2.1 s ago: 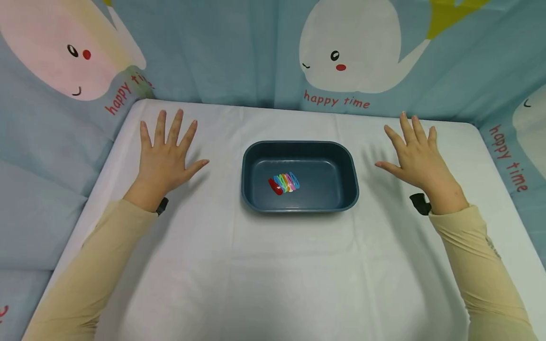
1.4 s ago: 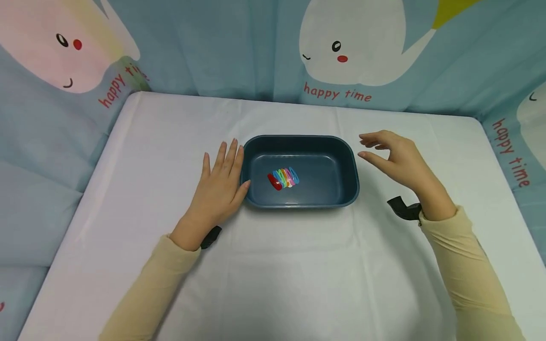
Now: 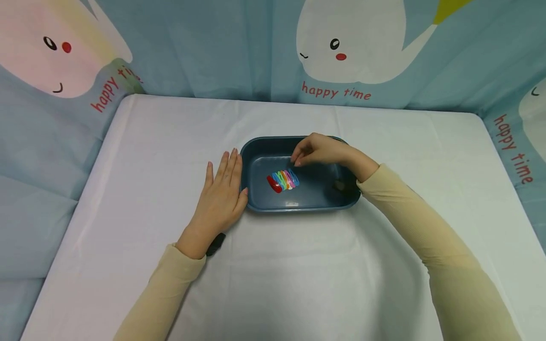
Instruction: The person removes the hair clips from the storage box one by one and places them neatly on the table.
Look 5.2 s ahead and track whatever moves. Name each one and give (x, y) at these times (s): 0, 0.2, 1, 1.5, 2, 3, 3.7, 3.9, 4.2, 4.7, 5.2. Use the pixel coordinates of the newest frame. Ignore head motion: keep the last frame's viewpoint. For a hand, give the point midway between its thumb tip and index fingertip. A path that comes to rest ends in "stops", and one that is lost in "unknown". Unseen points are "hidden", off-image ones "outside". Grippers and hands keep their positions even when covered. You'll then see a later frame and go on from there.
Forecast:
blue hair clip: (294, 177) (294, 177) (294, 178) (294, 178) (294, 178) (295, 175) (303, 162) (307, 160) (317, 157) (341, 157) (363, 154)
right hand: (290, 163) (291, 169) (289, 175) (289, 175) (287, 175) (288, 171) (298, 158) (304, 156) (315, 153) (340, 153) (361, 151)

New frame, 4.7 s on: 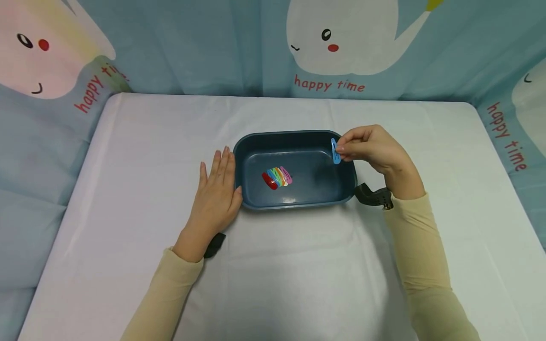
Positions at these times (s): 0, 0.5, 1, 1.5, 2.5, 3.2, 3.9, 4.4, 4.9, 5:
blue hair clip: (335, 152) (358, 149) (366, 149) (364, 152) (360, 159) stops
right hand: (334, 148) (356, 145) (365, 146) (362, 148) (355, 153) (357, 154) (363, 150) (366, 145) (370, 137) (364, 139)

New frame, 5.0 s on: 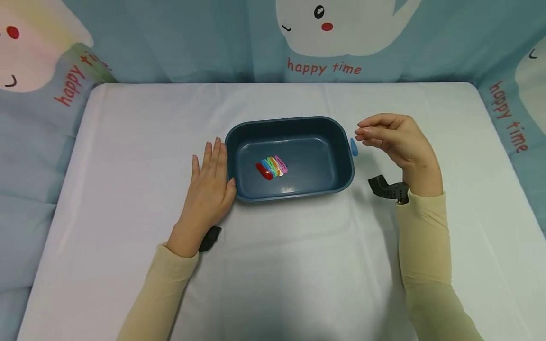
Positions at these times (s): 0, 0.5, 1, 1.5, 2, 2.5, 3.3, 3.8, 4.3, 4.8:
right hand: (360, 127) (326, 136) (308, 137) (290, 140) (277, 146) (278, 157) (277, 161) stops

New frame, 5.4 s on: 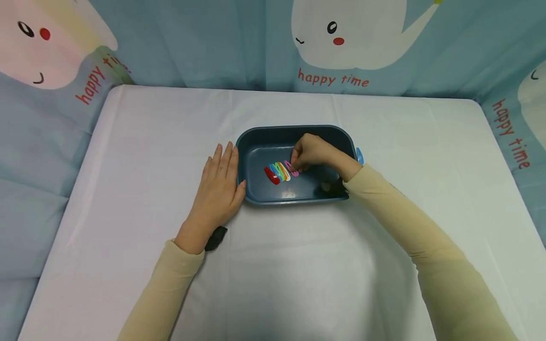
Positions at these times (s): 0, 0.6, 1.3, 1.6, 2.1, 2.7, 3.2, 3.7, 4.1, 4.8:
pink hair clip: (292, 169) (291, 161) (299, 153) (314, 152) (333, 148) (355, 145) (368, 144) (368, 149) (367, 152) (366, 156)
right hand: (287, 168) (287, 160) (296, 152) (312, 151) (331, 149) (353, 146) (366, 144) (367, 148) (367, 152) (365, 154)

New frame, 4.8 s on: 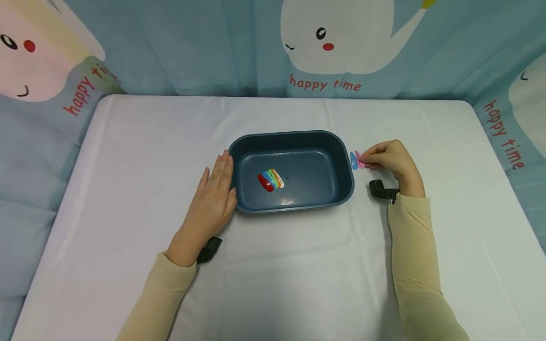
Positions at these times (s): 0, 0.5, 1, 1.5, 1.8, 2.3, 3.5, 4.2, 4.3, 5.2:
right hand: (359, 158) (359, 158) (361, 157) (364, 155) (364, 151) (362, 147) (327, 153) (298, 154) (293, 155) (271, 166)

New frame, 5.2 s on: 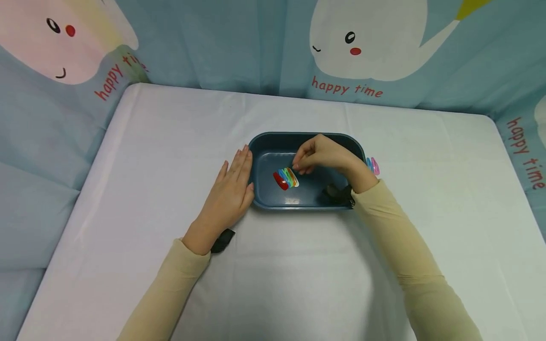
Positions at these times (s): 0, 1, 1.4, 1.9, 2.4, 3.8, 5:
white hair clip: (293, 177) (294, 177) (294, 177) (296, 176) (296, 175) (297, 168) (315, 162)
right hand: (290, 165) (288, 172) (288, 174) (288, 173) (288, 172) (292, 164) (314, 158)

